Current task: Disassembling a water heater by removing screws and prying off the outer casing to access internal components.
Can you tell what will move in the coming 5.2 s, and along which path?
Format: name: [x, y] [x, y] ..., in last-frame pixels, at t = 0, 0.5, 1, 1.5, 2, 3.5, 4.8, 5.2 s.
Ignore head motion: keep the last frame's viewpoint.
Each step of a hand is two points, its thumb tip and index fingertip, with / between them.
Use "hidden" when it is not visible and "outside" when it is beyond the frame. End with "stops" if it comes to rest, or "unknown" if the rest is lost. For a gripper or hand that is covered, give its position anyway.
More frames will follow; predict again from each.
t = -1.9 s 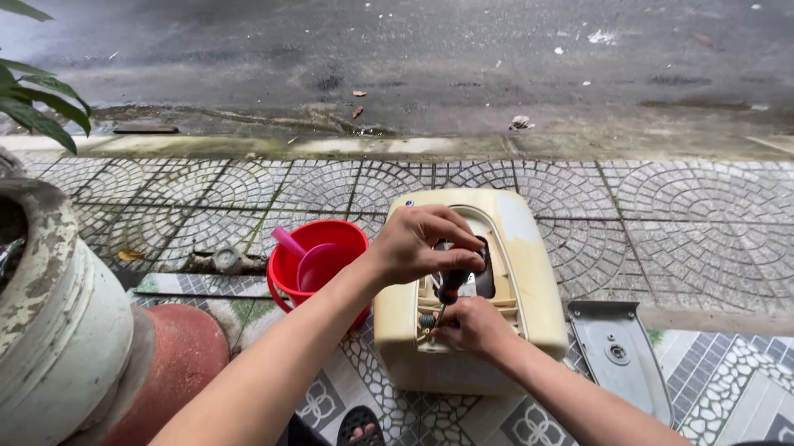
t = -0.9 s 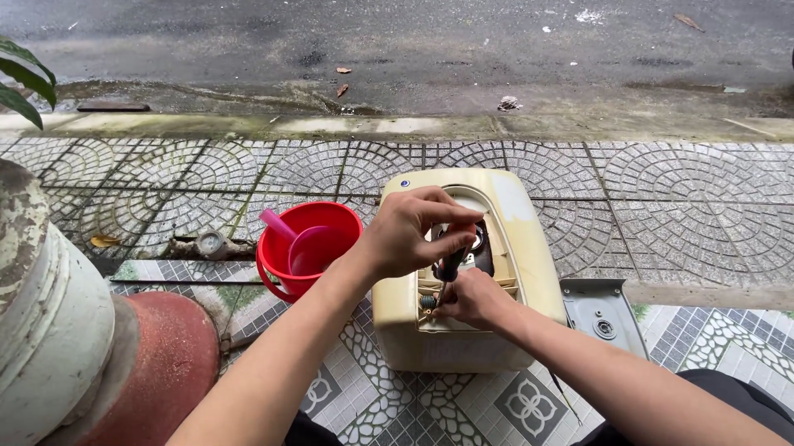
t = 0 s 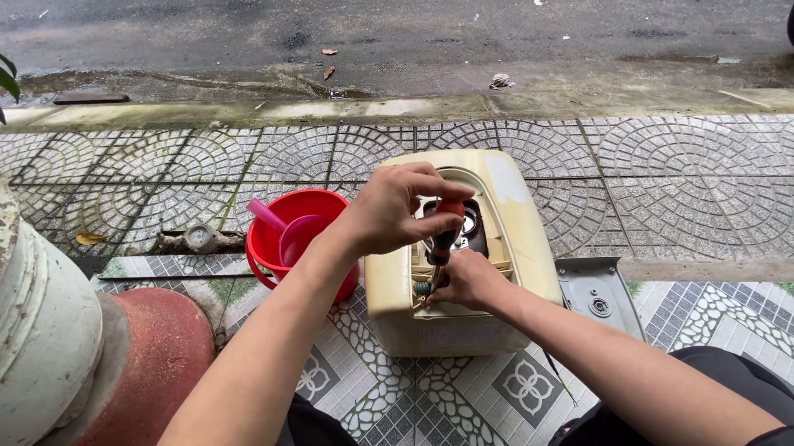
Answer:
orange and black screwdriver: [442, 245] [443, 243] [450, 231] [457, 235] [449, 235] [441, 241] [443, 246] [445, 248]
left hand: [460, 217]/[472, 194] [458, 224]/[474, 196] [459, 234]/[464, 195] [464, 242]/[470, 212] [476, 220]/[472, 205] [466, 200]/[477, 176] [471, 207]/[486, 189] [478, 208]/[490, 189]
right hand: [429, 300]/[438, 295] [434, 296]/[437, 292] [438, 296]/[438, 283] [437, 298]/[439, 289] [446, 264]/[442, 257] [434, 233]/[450, 200] [450, 251]/[459, 235] [445, 251]/[456, 236]

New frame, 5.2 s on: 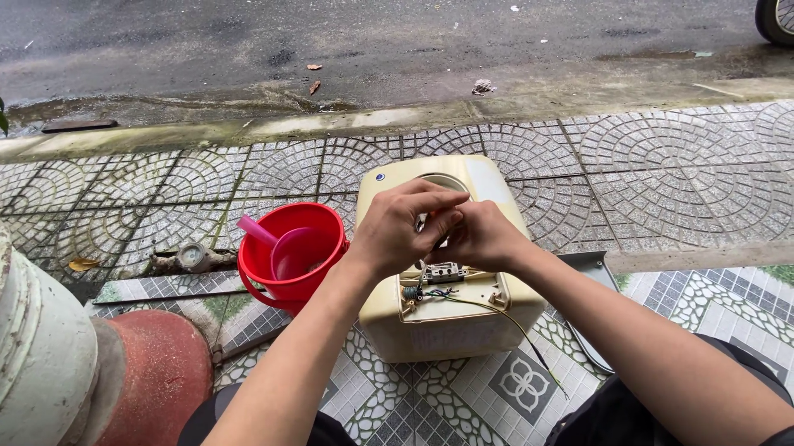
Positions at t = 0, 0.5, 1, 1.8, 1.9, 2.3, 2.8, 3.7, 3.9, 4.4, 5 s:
orange and black screwdriver: [429, 254] [439, 244] [434, 248] [435, 241] [434, 243] [431, 241] [433, 242] [434, 236] [431, 233] [437, 237] [436, 238]
right hand: [431, 257]/[441, 241] [426, 258]/[435, 239] [427, 268]/[431, 250] [436, 247]/[433, 228] [425, 240]/[437, 218] [417, 237]/[436, 196] [429, 238]/[440, 187] [422, 251]/[432, 222] [436, 250]/[430, 226] [423, 257]/[437, 225] [433, 256]/[430, 237]

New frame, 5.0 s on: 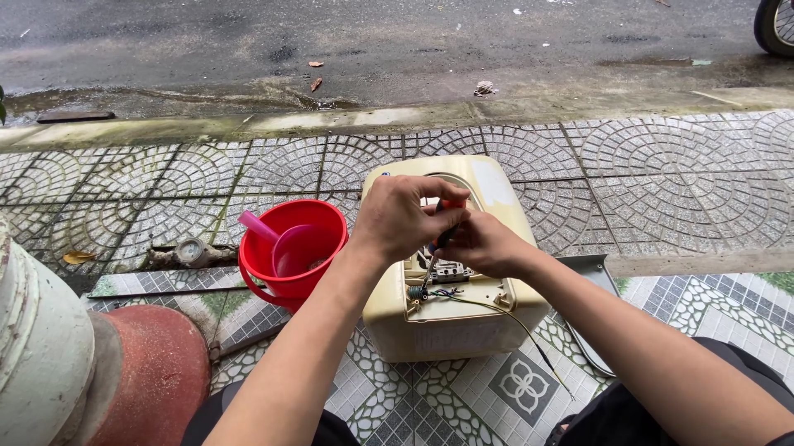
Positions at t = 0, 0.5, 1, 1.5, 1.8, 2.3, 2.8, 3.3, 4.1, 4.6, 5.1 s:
orange and black screwdriver: [442, 239] [442, 240] [445, 235] [445, 225] [448, 223] [445, 239] [439, 246] [440, 250] [442, 230] [438, 232] [460, 246]
left hand: [465, 212]/[467, 194] [465, 209]/[453, 200] [467, 207]/[460, 198] [467, 212]/[470, 189] [477, 208]/[483, 188] [487, 220]/[487, 203] [472, 223]/[488, 192] [469, 221]/[478, 200] [460, 232]/[469, 179] [457, 229]/[459, 184] [474, 252]/[483, 209]
right hand: [438, 257]/[436, 238] [447, 255]/[439, 239] [446, 251]/[448, 235] [443, 245]/[449, 224] [436, 234]/[448, 215] [423, 299]/[424, 283] [423, 305]/[427, 286] [429, 296]/[430, 281] [438, 268]/[436, 270] [433, 287]/[436, 279] [431, 288]/[443, 284]

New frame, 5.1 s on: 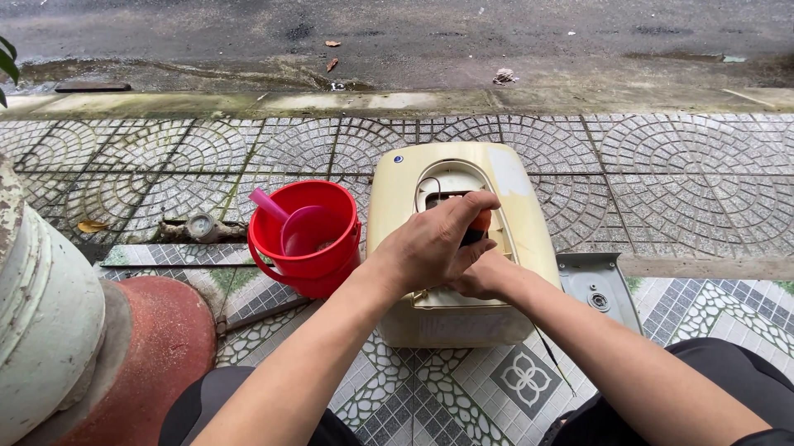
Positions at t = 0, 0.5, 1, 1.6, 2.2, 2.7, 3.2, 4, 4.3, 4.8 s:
orange and black screwdriver: [469, 238] [461, 229] [451, 224] [483, 231] [485, 229] [482, 229] [481, 231] [472, 229] [465, 229] [460, 226]
left hand: [484, 244]/[496, 201] [475, 237]/[483, 196] [469, 227]/[469, 192] [497, 235]/[505, 203] [496, 234]/[504, 200] [496, 232]/[504, 199] [497, 237]/[506, 201] [497, 228]/[511, 204] [499, 230]/[504, 203] [484, 216]/[495, 193]
right hand: [438, 279]/[450, 276] [442, 277]/[458, 280] [447, 285]/[441, 269] [463, 271]/[456, 264] [459, 273]/[455, 263] [462, 267]/[458, 256] [461, 265]/[459, 253] [453, 267]/[454, 249] [459, 253]/[462, 238] [451, 244]/[456, 214]

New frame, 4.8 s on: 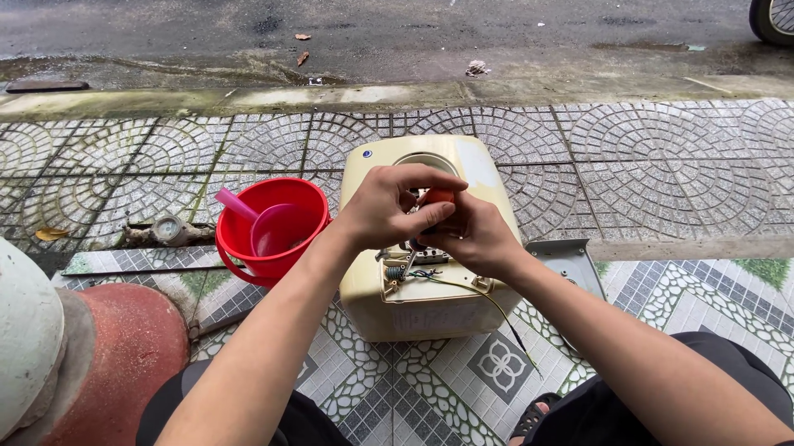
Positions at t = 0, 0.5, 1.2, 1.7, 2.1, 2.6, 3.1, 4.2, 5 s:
orange and black screwdriver: [429, 221] [415, 226] [408, 230] [410, 230] [417, 230] [434, 248] [370, 256] [350, 267] [332, 283]
gray plastic cover panel: [569, 279] [569, 279] [569, 279] [569, 279] [569, 279] [569, 279] [574, 271] [626, 186] [460, 188]
small metal wrench: hidden [371, 246] [353, 248] [353, 249] [357, 255] hidden hidden hidden hidden
left hand: [453, 210]/[463, 186] [445, 211]/[449, 179] [428, 215]/[432, 177] [430, 217]/[432, 175] [433, 224]/[446, 184] [449, 264]/[447, 212] [368, 229]/[367, 205] [361, 227]/[373, 232] [349, 182]/[352, 231]
right hand: [422, 239]/[426, 209] [407, 249]/[412, 199] [408, 244]/[412, 206] [414, 246]/[414, 209] [405, 244]/[424, 210] [554, 181]/[562, 184] [553, 309]/[567, 307] [642, 230]/[648, 235] [508, 212]/[517, 224]

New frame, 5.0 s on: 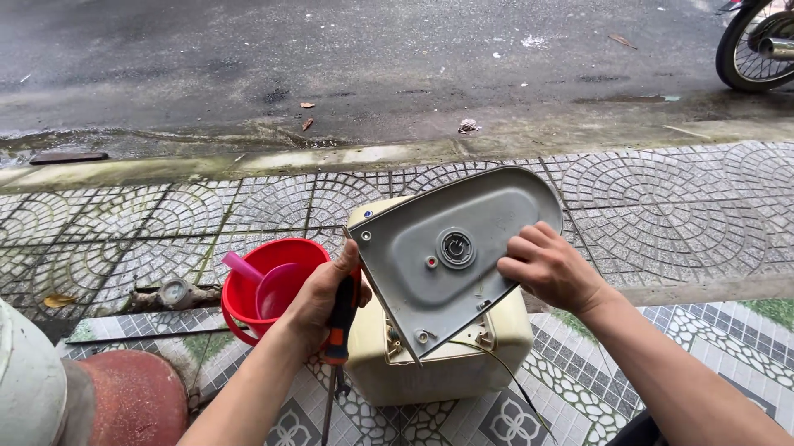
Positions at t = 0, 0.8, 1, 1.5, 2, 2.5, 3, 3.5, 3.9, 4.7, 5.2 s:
orange and black screwdriver: [339, 334] [382, 339] [384, 338] [392, 336] [395, 340] [393, 343] [400, 356] [396, 354] [370, 325] [376, 322] [400, 305]
gray plastic cover panel: [455, 250] [434, 222] [438, 221] [437, 218] [427, 222] [425, 231] [446, 256] [445, 255] [420, 206] [414, 201] [476, 251]
small metal wrench: hidden [369, 371] [372, 372] [380, 368] [383, 377] [381, 380] [383, 391] [379, 386] [350, 355] [355, 354] hidden
left hand: [354, 238]/[358, 282] [377, 280]/[372, 287] [376, 286]/[373, 284] [376, 285]/[374, 283] [378, 284]/[373, 300] [378, 288]/[372, 304] [395, 301]/[388, 315] [389, 296]/[384, 311] [363, 273]/[356, 270] [354, 270]/[349, 259] [404, 299]/[404, 246]
right hand: [505, 259]/[514, 270] [462, 256]/[419, 281] [430, 272]/[421, 284] [425, 293]/[425, 292] [435, 294]/[444, 283] [440, 313]/[438, 297] [454, 336]/[458, 330] [472, 238]/[466, 219] [494, 264]/[464, 282] [499, 226]/[510, 267] [510, 211]/[514, 243]

